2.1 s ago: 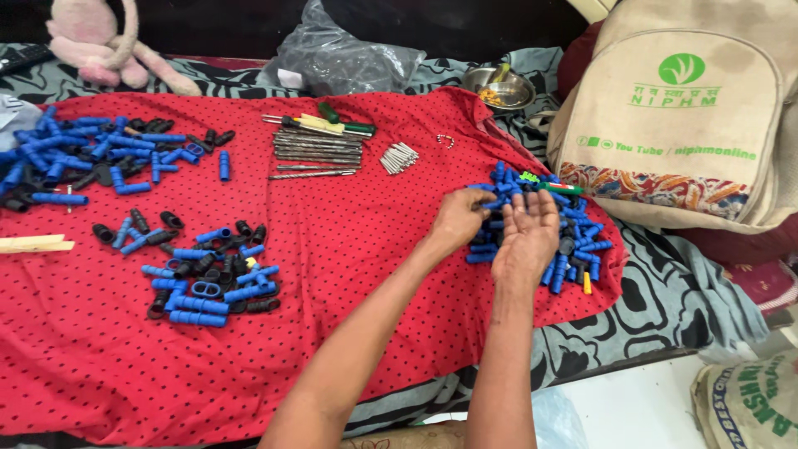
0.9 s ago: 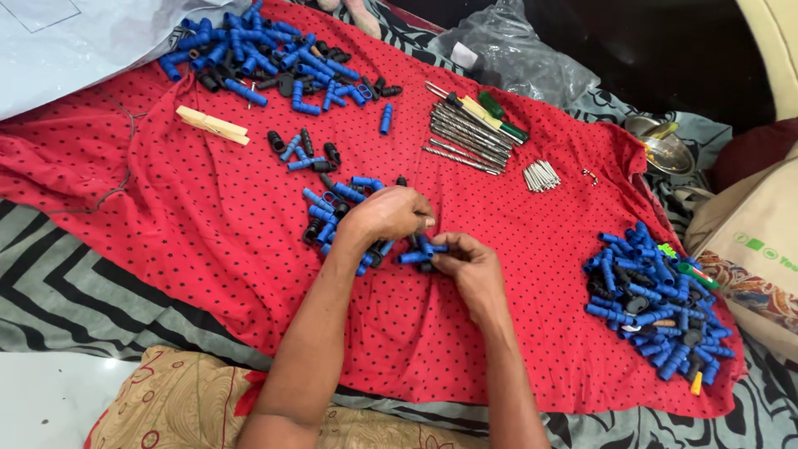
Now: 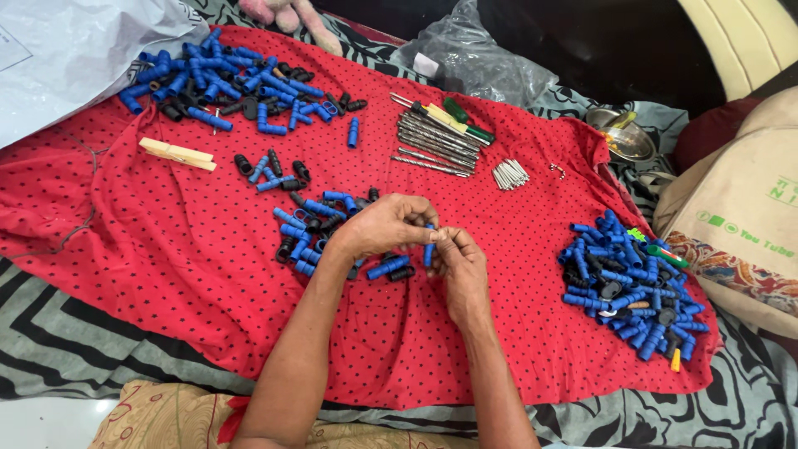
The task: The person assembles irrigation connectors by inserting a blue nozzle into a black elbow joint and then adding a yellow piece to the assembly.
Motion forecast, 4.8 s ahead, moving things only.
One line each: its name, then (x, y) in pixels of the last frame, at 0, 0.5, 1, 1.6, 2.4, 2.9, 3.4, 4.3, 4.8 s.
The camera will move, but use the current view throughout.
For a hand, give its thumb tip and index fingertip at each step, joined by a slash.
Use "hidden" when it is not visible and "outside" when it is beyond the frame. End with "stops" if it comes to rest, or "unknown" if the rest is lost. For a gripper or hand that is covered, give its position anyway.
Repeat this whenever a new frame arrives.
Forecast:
blue T-shaped connector: (429, 246) (435, 224) (438, 227) (459, 235) (588, 229) hidden hidden hidden hidden
left hand: (436, 238)/(433, 235) (430, 221)/(441, 212) (433, 225)/(441, 218) (462, 232)/(464, 225) (576, 225)/(576, 218) (592, 236)/(590, 228) (621, 270)/(612, 234) (587, 260)/(574, 232) (460, 267)/(463, 261)
right hand: (442, 234)/(433, 238) (444, 235)/(441, 224) (451, 232)/(451, 220) (479, 220)/(470, 228) (596, 246)/(609, 233) (600, 244)/(606, 233) (654, 263)/(689, 277) (627, 257)/(663, 265) (478, 246)/(470, 238)

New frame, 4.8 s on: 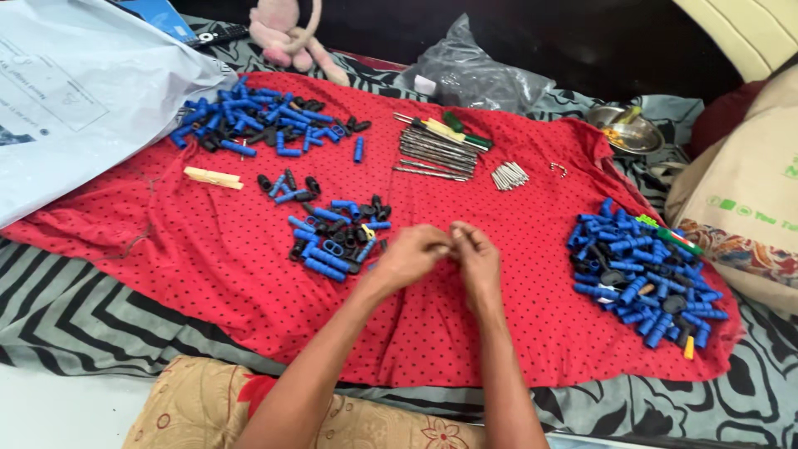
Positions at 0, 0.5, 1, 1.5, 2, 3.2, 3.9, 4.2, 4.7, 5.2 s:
black ribbed connector: (398, 260) (404, 263) (409, 251) (401, 245) (404, 238) (406, 232) (426, 234) (475, 234) (564, 258) (547, 253)
left hand: (444, 252)/(448, 247) (384, 250)/(395, 240) (399, 262)/(409, 244) (403, 250)/(407, 242) (404, 240)/(408, 234) (398, 236)/(401, 225) (423, 241)/(423, 230) (474, 245)/(477, 231) (561, 262)/(567, 256) (546, 262)/(553, 250)
right hand: (461, 232)/(455, 226) (399, 275)/(404, 252) (417, 258)/(421, 238) (419, 246)/(416, 237) (417, 245)/(414, 235) (418, 242)/(415, 228) (438, 231)/(438, 224) (488, 233)/(486, 227) (571, 253)/(569, 251) (571, 240)/(570, 236)

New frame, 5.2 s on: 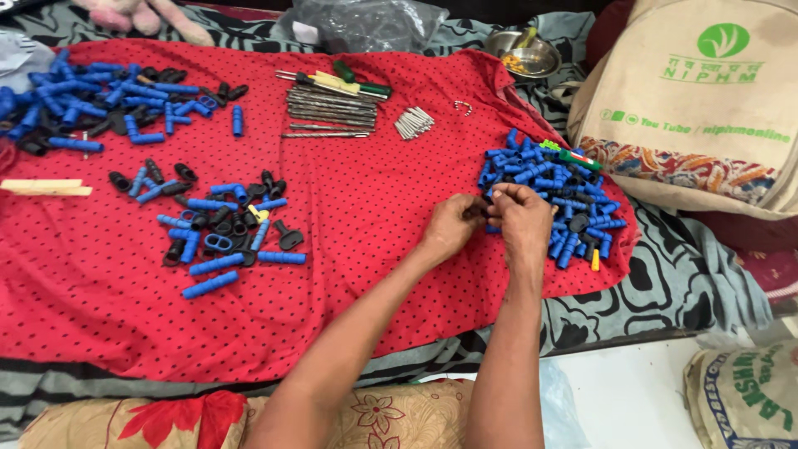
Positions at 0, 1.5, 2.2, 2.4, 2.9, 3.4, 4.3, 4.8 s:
blue straight barbed connector: (282, 257) (262, 223) (292, 202) (289, 207) (302, 198) (439, 173) hidden hidden
left hand: (478, 217)/(483, 204) (287, 228)/(289, 219) (297, 200)/(299, 194) (298, 201)/(300, 193) (314, 203)/(316, 191) (428, 180)/(429, 166) (520, 201)/(524, 191) (343, 212)/(344, 206)
right hand: (498, 192)/(496, 187) (298, 231)/(296, 222) (325, 208)/(326, 195) (335, 194)/(327, 204) (343, 195)/(339, 186) (463, 172)/(464, 163) (569, 202)/(579, 192) (432, 190)/(433, 178)

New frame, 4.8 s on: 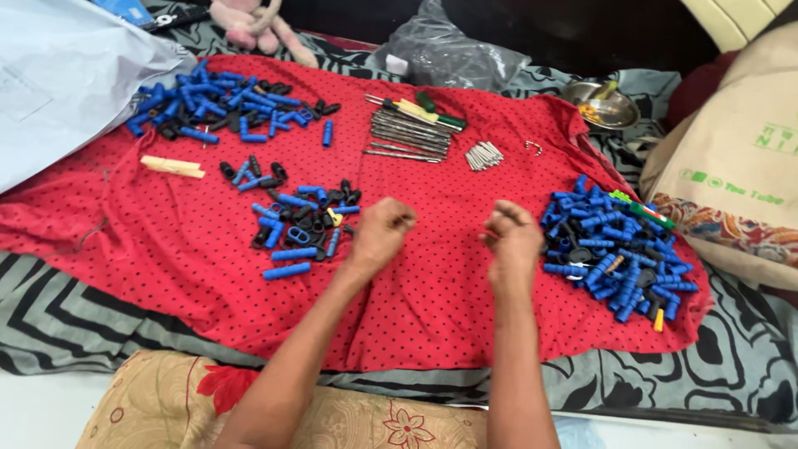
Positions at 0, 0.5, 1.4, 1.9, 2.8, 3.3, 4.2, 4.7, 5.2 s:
black flat-headed plug: hidden hidden (391, 209) (384, 207) (408, 206) (546, 196) hidden hidden hidden
handful of black and blue fittings: (253, 175) (253, 175) (253, 175) (253, 175) (253, 175) (253, 175) (253, 175) (231, 164) hidden
left hand: (411, 223)/(413, 218) (352, 220)/(368, 208) (383, 208)/(385, 207) (383, 209)/(385, 203) (399, 219)/(404, 209) (524, 204)/(529, 194) (509, 217)/(519, 198) (298, 169)/(289, 153) (280, 150)/(260, 143)
right hand: (497, 215)/(500, 204) (348, 240)/(351, 220) (387, 218)/(393, 200) (401, 205)/(393, 203) (418, 209)/(424, 195) (552, 202)/(557, 196) (557, 201)/(566, 189) (371, 231)/(366, 219) (355, 229)/(352, 217)

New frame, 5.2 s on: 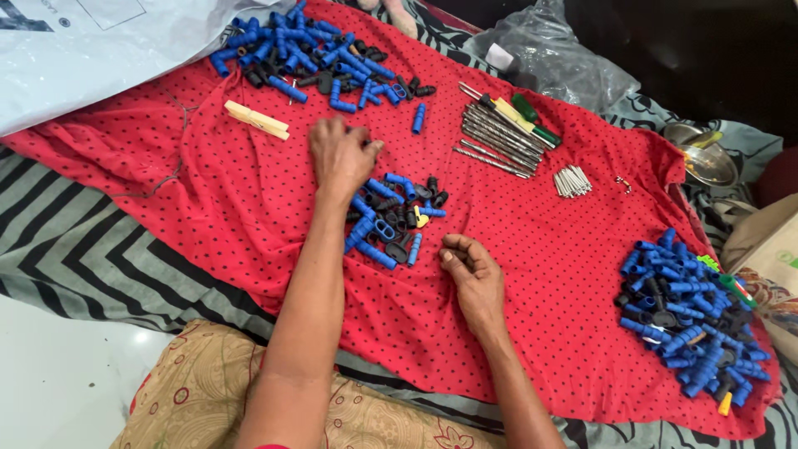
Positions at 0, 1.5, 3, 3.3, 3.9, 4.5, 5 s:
small light blue nozzle: (414, 249) (458, 240) (516, 232) (581, 241) (735, 291) hidden hidden
left hand: (378, 145)/(357, 131) (464, 227)/(472, 217) (524, 239)/(530, 234) (580, 246)/(585, 236) (714, 288)/(726, 268) (614, 271)/(631, 253) (461, 201)/(467, 197)
right hand: (448, 255)/(446, 239) (465, 251)/(464, 236) (543, 236)/(538, 231) (606, 258)/(611, 246) (729, 307)/(756, 301) (690, 289)/(704, 281) (463, 245)/(477, 218)

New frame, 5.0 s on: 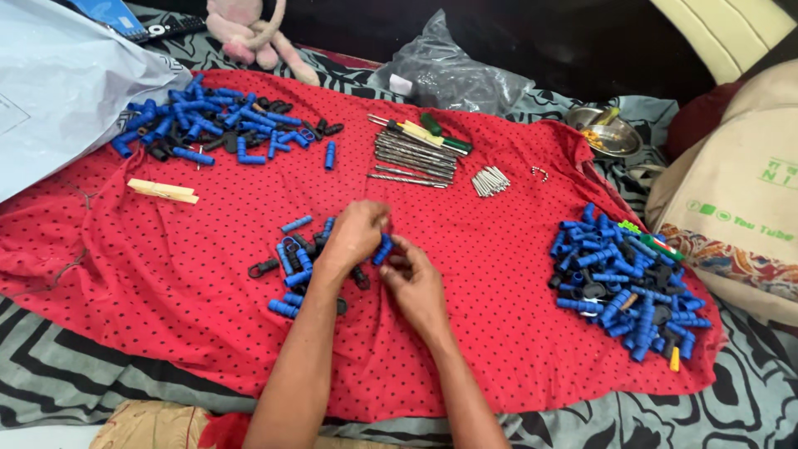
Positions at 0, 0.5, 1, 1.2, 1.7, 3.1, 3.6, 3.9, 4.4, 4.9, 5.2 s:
blue elbow connector: (383, 249) (393, 258) (408, 244) (413, 241) (418, 242) (447, 232) (541, 256) (590, 272) (599, 275) (588, 279) (587, 280)
left hand: (383, 222)/(389, 217) (388, 229)/(400, 224) (407, 240)/(408, 235) (414, 233)/(416, 226) (416, 236)/(419, 228) (438, 235)/(447, 223) (523, 267)/(535, 251) (570, 283)/(577, 266) (578, 288)/(589, 270) (563, 290)/(575, 275) (562, 294)/(570, 275)
right hand: (390, 263)/(399, 235) (384, 274)/(393, 248) (415, 252)/(419, 234) (416, 246)/(414, 234) (425, 255)/(428, 234) (452, 239)/(454, 232) (555, 266)/(560, 253) (602, 281)/(605, 274) (619, 290)/(624, 280) (618, 285)/(621, 277) (621, 281)/(625, 274)

